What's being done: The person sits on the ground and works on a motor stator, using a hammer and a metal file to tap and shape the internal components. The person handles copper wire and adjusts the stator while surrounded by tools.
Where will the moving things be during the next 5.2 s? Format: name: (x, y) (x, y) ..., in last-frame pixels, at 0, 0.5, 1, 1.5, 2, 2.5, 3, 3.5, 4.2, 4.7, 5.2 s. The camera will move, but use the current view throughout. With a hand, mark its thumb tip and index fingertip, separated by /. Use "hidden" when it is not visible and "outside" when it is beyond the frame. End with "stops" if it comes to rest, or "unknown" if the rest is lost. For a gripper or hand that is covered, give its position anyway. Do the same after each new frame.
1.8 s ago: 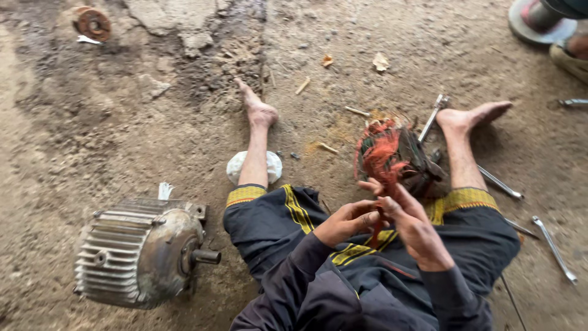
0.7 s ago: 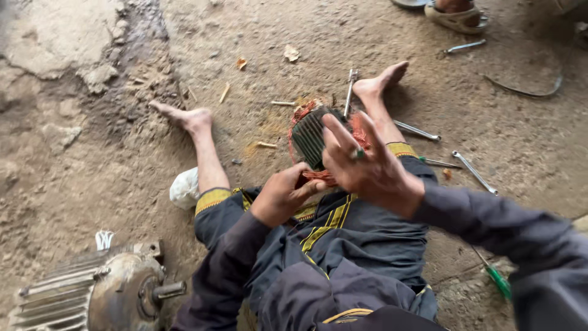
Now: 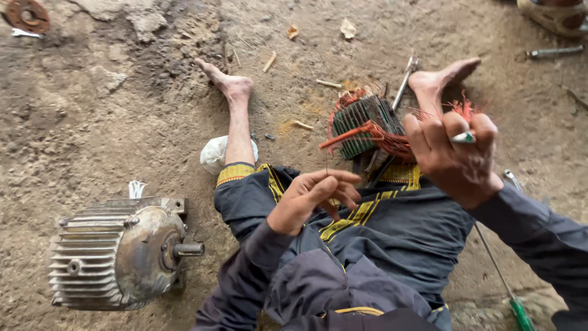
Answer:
bundle of copper wire: (390, 143) (375, 136) (358, 157) (343, 156) (338, 161) (340, 159) (338, 149) (308, 135) (347, 181) (364, 161) (345, 151)
left hand: (325, 176)/(352, 177) (413, 227)/(397, 198) (345, 157)/(357, 120) (335, 163)/(327, 154) (329, 169)/(322, 160) (341, 178)/(327, 166) (317, 170)/(304, 166) (281, 150)/(286, 168) (331, 188)/(338, 201) (331, 171)/(338, 185) (325, 151)/(338, 168)
right hand: (417, 132)/(414, 117) (386, 140)/(389, 122) (355, 162)/(358, 139) (348, 179)/(347, 109) (342, 169)/(334, 144) (361, 147)/(349, 132) (359, 187)/(367, 136) (356, 205)/(394, 97) (367, 151)/(354, 145) (380, 135)/(412, 91) (358, 154)/(372, 147)

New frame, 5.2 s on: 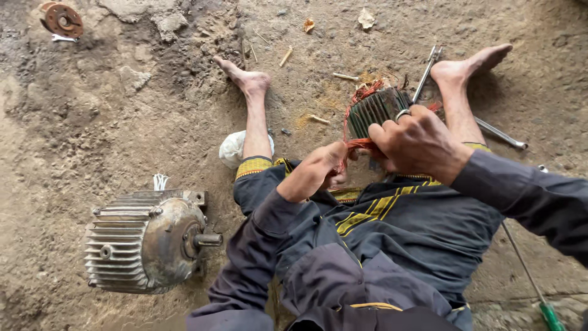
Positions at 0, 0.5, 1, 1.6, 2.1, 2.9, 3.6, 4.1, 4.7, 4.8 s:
bundle of copper wire: (360, 144) (351, 160) (363, 149) (356, 152) (369, 187) hidden hidden (199, 138) (215, 98) (215, 98)
left hand: (340, 145)/(353, 161) (338, 157)/(355, 159) (342, 142)/(349, 131) (377, 167)/(376, 164) (382, 203)/(383, 195) (384, 242)/(390, 229) (349, 188)/(343, 185) (227, 82)/(182, 66) (272, 147)/(274, 143) (318, 147)/(314, 138)
right hand: (374, 148)/(389, 139) (361, 175)/(346, 164) (375, 143)/(361, 145) (403, 137)/(373, 115) (366, 148)/(357, 164) (378, 226)/(345, 196) (344, 178)/(321, 167) (383, 168)/(383, 131) (420, 163)/(428, 155) (417, 157)/(417, 156)

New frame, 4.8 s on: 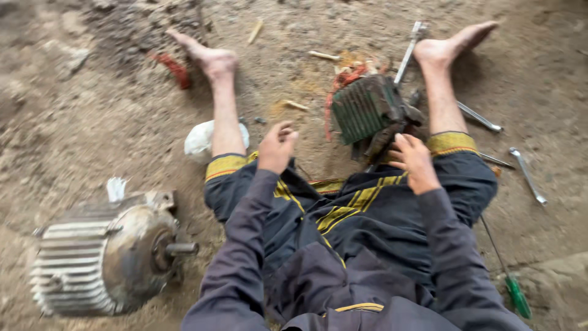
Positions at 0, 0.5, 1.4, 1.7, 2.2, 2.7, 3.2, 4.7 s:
green finned motor stator: (367, 108) (368, 108) (334, 121) (334, 117) (311, 96) (317, 98) (300, 107) (306, 103)
flat metal file: hidden hidden hidden hidden hidden (339, 118) (322, 120) (352, 127)
left hand: (295, 132)/(291, 121) (369, 122)/(383, 96) (326, 170)/(319, 125) (330, 158)/(323, 117) (301, 108)/(283, 80) (300, 107)/(283, 83) (281, 114)/(270, 89) (284, 109)/(271, 86)
right hand: (399, 138)/(399, 135) (371, 122)/(383, 105) (356, 147)/(388, 121) (364, 138)/(361, 106) (321, 75)/(315, 52) (347, 129)/(349, 120) (331, 135)/(332, 124) (369, 151)/(371, 141)

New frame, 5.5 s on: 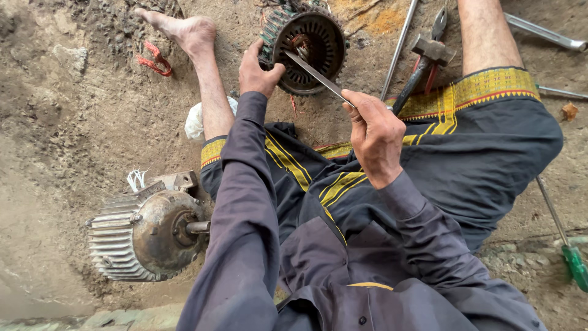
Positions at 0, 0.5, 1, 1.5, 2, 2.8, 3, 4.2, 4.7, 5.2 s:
green finned motor stator: (304, 50) (305, 47) (309, 43) (312, 42) (310, 42) (311, 41) (318, 43) (308, 38) (310, 40) (312, 42)
flat metal file: (320, 77) (321, 52) (314, 59) (328, 62) (315, 59) (320, 53) (321, 52) (325, 46) (329, 48) (335, 47)
hammer with dark handle: (419, 72) (419, 72) (419, 72) (419, 72) (419, 72) (419, 72) (419, 72) (422, 62) (402, 32) (507, 26)
left hand: (279, 65)/(258, 38) (284, 64)/(262, 37) (286, 61)/(273, 17) (289, 61)/(276, 24) (290, 61)/(275, 21) (293, 56)/(300, 22) (304, 52)/(310, 36) (292, 34)/(301, 25) (297, 41)/(306, 35) (299, 38)/(307, 34)
right hand: (347, 104)/(347, 91) (351, 55)/(351, 47) (337, 73)/(336, 63) (359, 77)/(359, 67) (344, 71)/(342, 61) (338, 79)/(323, 57) (337, 59)/(329, 47) (419, 50)/(400, 62) (368, 37)/(373, 38) (462, 62)/(461, 84)

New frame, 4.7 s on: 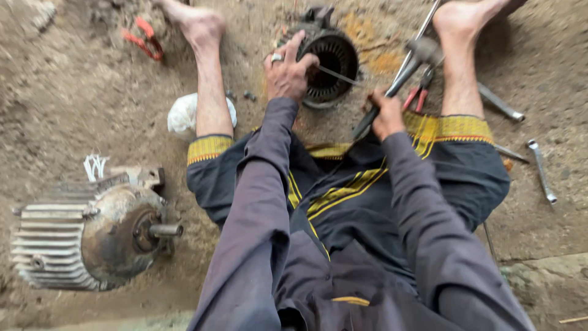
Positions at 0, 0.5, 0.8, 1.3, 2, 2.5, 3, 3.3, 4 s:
flat metal file: (336, 75) (341, 76) (340, 70) (336, 66) (343, 72) (354, 84) (341, 77) (333, 80) (388, 101)
hammer with dark handle: (402, 78) (501, 95) (413, 173) (381, 117) (406, 136) (406, 141) (408, 141) (395, 152) (386, 154)
left hand: (308, 62)/(317, 59) (309, 60)/(317, 58) (309, 63)/(317, 58) (307, 57)/(316, 53) (316, 64)/(320, 48) (314, 53)/(325, 42) (377, 93)/(377, 92) (363, 97)/(362, 97) (410, 137)/(420, 125)
right hand: (372, 75)/(376, 77) (463, 115)/(456, 132) (416, 192)/(396, 203) (372, 141)/(368, 152) (393, 156)/(383, 166) (402, 152)/(388, 165) (392, 136)/(389, 151) (382, 154)/(380, 165) (377, 162)/(375, 169)

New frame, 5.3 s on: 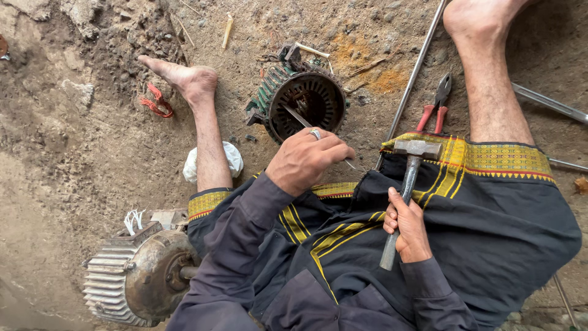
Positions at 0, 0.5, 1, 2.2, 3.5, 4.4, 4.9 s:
flat metal file: (314, 131) (319, 127) (318, 115) (323, 108) (322, 137) (334, 119) (313, 126)
hammer with dark handle: (409, 179) (413, 180) (425, 204) (366, 156) (367, 161) (374, 198) (378, 156)
left hand: (331, 159)/(347, 155) (304, 126)/(322, 123) (305, 114)/(319, 112) (306, 105)/(322, 105) (308, 128)/(321, 129) (317, 112)/(329, 113) (298, 119)/(313, 118)
right hand: (392, 190)/(392, 200) (395, 192)/(398, 204) (419, 236)/(400, 227) (363, 181)/(361, 194) (365, 186)/(367, 197) (366, 221)/(367, 211) (374, 175)/(365, 184)

